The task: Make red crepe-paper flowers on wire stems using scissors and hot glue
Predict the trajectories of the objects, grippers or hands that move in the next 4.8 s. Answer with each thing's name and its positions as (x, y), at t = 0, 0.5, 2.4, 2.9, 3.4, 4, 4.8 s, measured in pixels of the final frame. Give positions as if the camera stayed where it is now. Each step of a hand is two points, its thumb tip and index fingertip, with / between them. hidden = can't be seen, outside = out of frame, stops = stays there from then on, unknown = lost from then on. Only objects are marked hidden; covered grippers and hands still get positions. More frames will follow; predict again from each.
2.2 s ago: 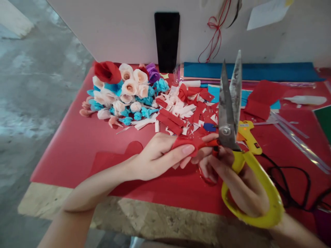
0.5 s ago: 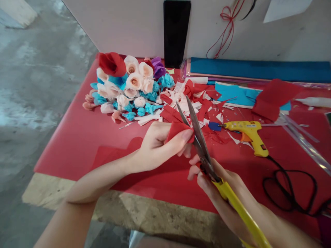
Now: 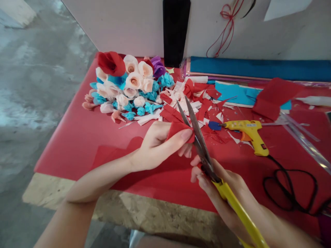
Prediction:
scissors with yellow and red handles: (212, 173) (239, 153) (243, 142) (234, 156) (224, 173) stops
small folded red crepe-paper piece: (181, 132) (193, 145) (208, 156) (190, 120) (164, 95) stops
left hand: (189, 131)/(179, 158) (204, 147)/(189, 167) (208, 164)/(189, 169) (189, 123)/(187, 152) (166, 100)/(169, 120) (166, 98)/(171, 121) (165, 98)/(166, 125)
right hand: (199, 175)/(194, 174) (205, 164)/(210, 158) (209, 161)/(216, 143) unknown

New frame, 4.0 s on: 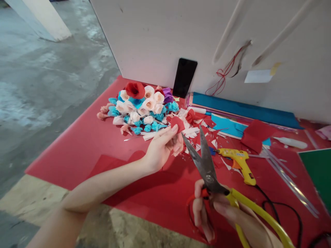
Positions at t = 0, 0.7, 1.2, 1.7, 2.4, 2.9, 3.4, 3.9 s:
scissors with yellow and red handles: (217, 190) (217, 190) (218, 190) (216, 189) (217, 196) (240, 181) (224, 180) (220, 179)
small folded red crepe-paper piece: (177, 124) (178, 125) (179, 129) (189, 146) (192, 150) (201, 163) (203, 183) (202, 188)
left hand: (179, 125)/(180, 143) (178, 126)/(176, 145) (181, 131)/(179, 150) (190, 151)/(193, 167) (192, 156)/(189, 172) (203, 171)/(197, 183) (210, 183)/(195, 192) (203, 187)/(187, 197)
right hand: (212, 195)/(198, 201) (211, 196)/(198, 202) (212, 199)/(197, 200) (206, 198)/(194, 193) (203, 195)/(197, 207) (215, 179)/(212, 177) (206, 188)/(212, 192) (204, 186)/(206, 189)

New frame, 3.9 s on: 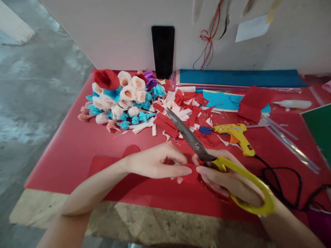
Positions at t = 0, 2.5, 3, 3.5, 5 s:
scissors with yellow and red handles: (211, 159) hidden hidden (221, 167) (221, 180)
small folded red crepe-paper piece: (192, 172) (162, 110) (164, 111) (165, 114) (162, 127)
left hand: (192, 171)/(177, 184) (160, 113)/(157, 130) (161, 114)/(159, 130) (164, 115)/(164, 135) (152, 128)/(167, 145)

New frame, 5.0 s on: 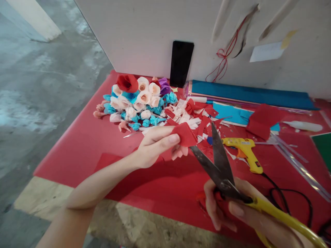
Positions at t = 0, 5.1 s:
small folded red crepe-paper piece: (184, 135) (187, 127)
left hand: (176, 135)/(186, 153) (180, 128)/(186, 150)

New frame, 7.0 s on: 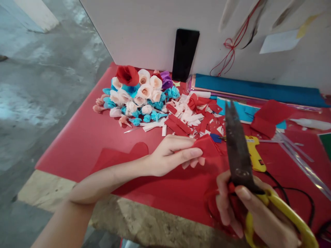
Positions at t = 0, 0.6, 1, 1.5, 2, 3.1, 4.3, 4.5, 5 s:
scissors with yellow and red handles: (246, 185) (201, 167) (208, 163) stops
small folded red crepe-paper piece: (206, 148) (202, 138) (212, 159) (213, 166) (215, 166) (220, 175) (224, 184) (227, 186) (226, 187)
left hand: (202, 151)/(201, 168) (194, 139)/(199, 155) (209, 166)/(203, 174) (214, 186)/(212, 165) (204, 167)/(213, 159) (206, 165)/(209, 179) (216, 173)/(218, 175) (219, 174)/(220, 176) (213, 173)/(220, 183)
right hand: (230, 181)/(217, 194) (202, 166)/(196, 158) (209, 174)/(216, 159) (215, 166)/(220, 170) (208, 170)/(213, 168) (217, 180)/(229, 187) (217, 184)/(224, 192) (219, 185)/(228, 194) (221, 187)/(231, 193)

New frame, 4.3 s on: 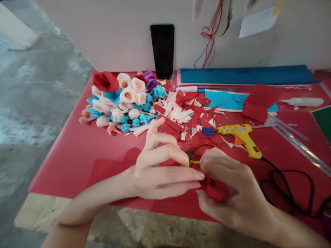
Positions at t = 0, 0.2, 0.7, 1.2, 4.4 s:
left hand: (197, 173)/(200, 175) (200, 174)/(202, 175) (196, 173)/(203, 183) (193, 178)/(196, 184) (199, 202)/(196, 199)
right hand: (204, 182)/(210, 191) (206, 183)/(214, 192) (208, 185)/(217, 191) (207, 182)/(217, 189) (211, 187)/(225, 192)

